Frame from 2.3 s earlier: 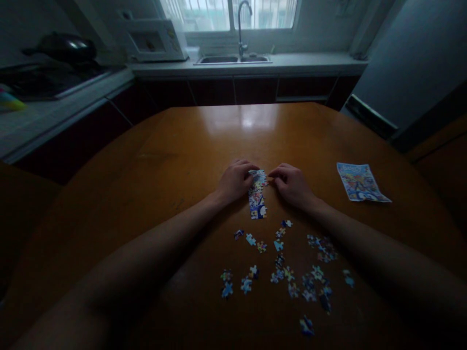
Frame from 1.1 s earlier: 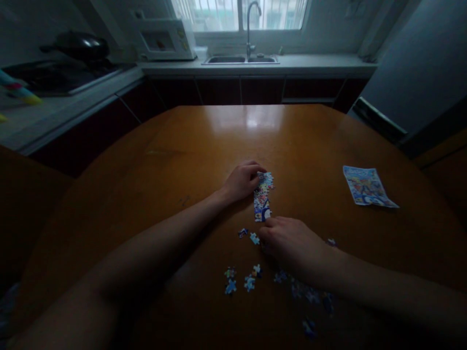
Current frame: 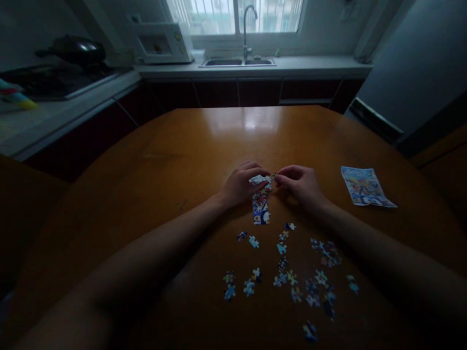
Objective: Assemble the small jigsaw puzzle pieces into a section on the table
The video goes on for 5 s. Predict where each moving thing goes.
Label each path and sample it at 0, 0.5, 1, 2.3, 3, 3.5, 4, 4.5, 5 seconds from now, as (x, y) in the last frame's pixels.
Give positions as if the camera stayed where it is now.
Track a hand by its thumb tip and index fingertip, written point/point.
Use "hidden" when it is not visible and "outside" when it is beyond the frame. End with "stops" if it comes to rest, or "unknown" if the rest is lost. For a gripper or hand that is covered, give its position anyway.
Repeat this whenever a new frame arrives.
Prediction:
orange multicolored puzzle piece: (274, 180) (271, 184) (273, 182) (267, 192) stops
left hand: (268, 182)/(270, 177) (269, 184)/(270, 180) (260, 178)/(267, 181) (256, 187)/(263, 195) (258, 187)/(263, 196) (264, 189)/(269, 193) (262, 188)/(269, 194) stops
right hand: (275, 177)/(278, 177) (272, 181)/(273, 180) (275, 183)/(273, 184) (271, 195)/(268, 199) (273, 194)/(269, 197) (276, 190)/(271, 195) (276, 192)/(271, 198) (279, 187)/(273, 193) (277, 192)/(271, 198)

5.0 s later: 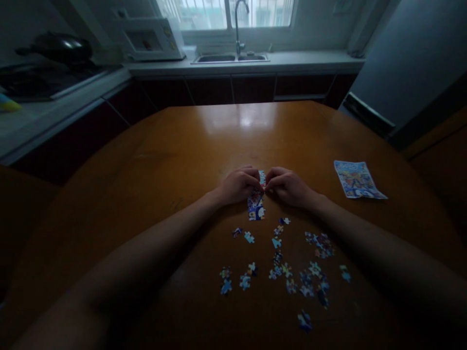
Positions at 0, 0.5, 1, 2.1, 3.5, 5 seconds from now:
dark patterned puzzle piece: (277, 259) (277, 259) hidden (271, 184) (269, 183) (262, 192)
left hand: (258, 186)/(263, 193) (248, 176)/(259, 180) (249, 176)/(261, 181) (267, 192)/(269, 185) (267, 187)/(266, 184) (254, 189)/(257, 198)
right hand: (272, 188)/(266, 194) (272, 217)/(262, 220) (280, 251)/(276, 254) (276, 185)/(275, 185) (271, 184)/(268, 180) (267, 195)/(262, 197)

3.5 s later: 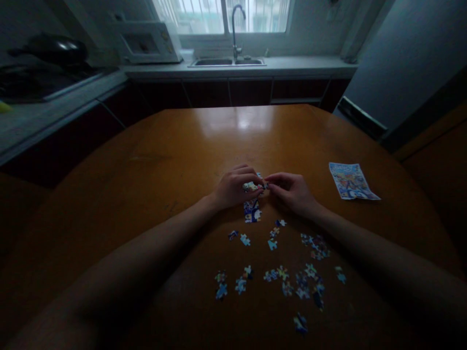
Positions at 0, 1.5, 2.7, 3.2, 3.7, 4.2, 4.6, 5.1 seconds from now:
dark patterned puzzle piece: (266, 186) (258, 195) (261, 194) (261, 193) (261, 194) hidden hidden hidden
left hand: (263, 190)/(263, 187) (251, 192)/(254, 201) (254, 192)/(260, 199) (251, 187)/(258, 194) (252, 189)/(260, 196) (238, 172)/(246, 176) (223, 184)/(232, 186) (206, 226)/(217, 225)
right hand: (267, 187)/(264, 182) (263, 197)/(258, 199) (269, 196)/(262, 200) (269, 192)/(262, 194) (271, 191)/(261, 191) (278, 185)/(268, 185) (286, 184)/(277, 183) (302, 200)/(291, 197)

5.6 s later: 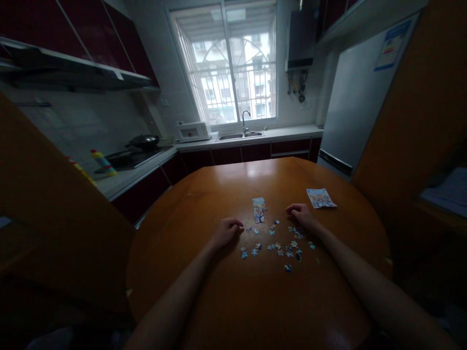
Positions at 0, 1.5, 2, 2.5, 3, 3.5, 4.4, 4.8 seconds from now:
left hand: (236, 227)/(242, 228) (247, 226)/(250, 227) (248, 231)/(251, 230) (248, 227)/(249, 231) (247, 224)/(248, 230) (249, 231)/(252, 230) (246, 234)/(248, 237) (242, 233)/(239, 242)
right hand: (291, 213)/(286, 212) (289, 217)/(282, 216) (292, 217)/(284, 215) (292, 230)/(289, 232) (292, 238)/(288, 238) (291, 223)/(285, 224) (291, 228)/(285, 231) (301, 228)/(294, 232)

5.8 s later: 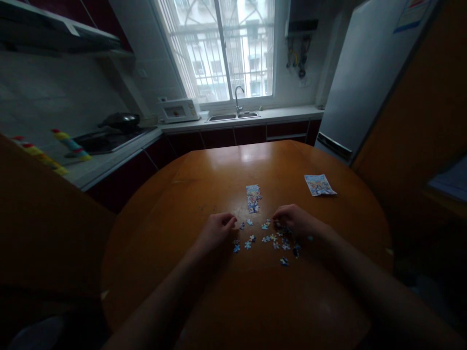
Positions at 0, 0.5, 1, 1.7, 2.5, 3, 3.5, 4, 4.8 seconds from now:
left hand: (237, 218)/(236, 226) (238, 219)/(237, 228) (239, 222)/(238, 230) (232, 223)/(235, 226) (237, 228)/(237, 231) (237, 227)/(236, 233) (236, 229)/(237, 232) (233, 236)/(234, 239) (237, 243)/(237, 244)
right hand: (280, 219)/(271, 221) (276, 225)/(263, 226) (275, 230)/(260, 231) (290, 204)/(283, 203) (290, 214)/(285, 216) (284, 214)/(280, 216) (286, 206)/(279, 204) (285, 207)/(280, 207) (285, 207)/(279, 208)

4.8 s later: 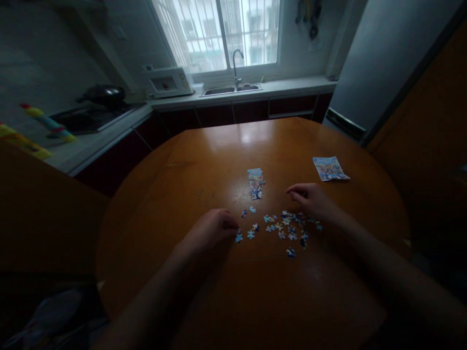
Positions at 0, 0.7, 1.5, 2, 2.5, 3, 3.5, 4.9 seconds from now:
left hand: (238, 232)/(238, 232) (239, 221)/(240, 223) (243, 219)/(245, 212) (244, 217)/(245, 215) (244, 217)/(243, 217) (239, 218)/(239, 220) (240, 220)/(241, 222) (240, 221)/(242, 224)
right hand: (291, 194)/(284, 195) (290, 194)/(284, 196) (295, 196)/(285, 196) (293, 197)/(284, 197) (292, 199)/(284, 198) (300, 198)/(293, 199) (312, 210)/(309, 213) (306, 206)/(304, 210)

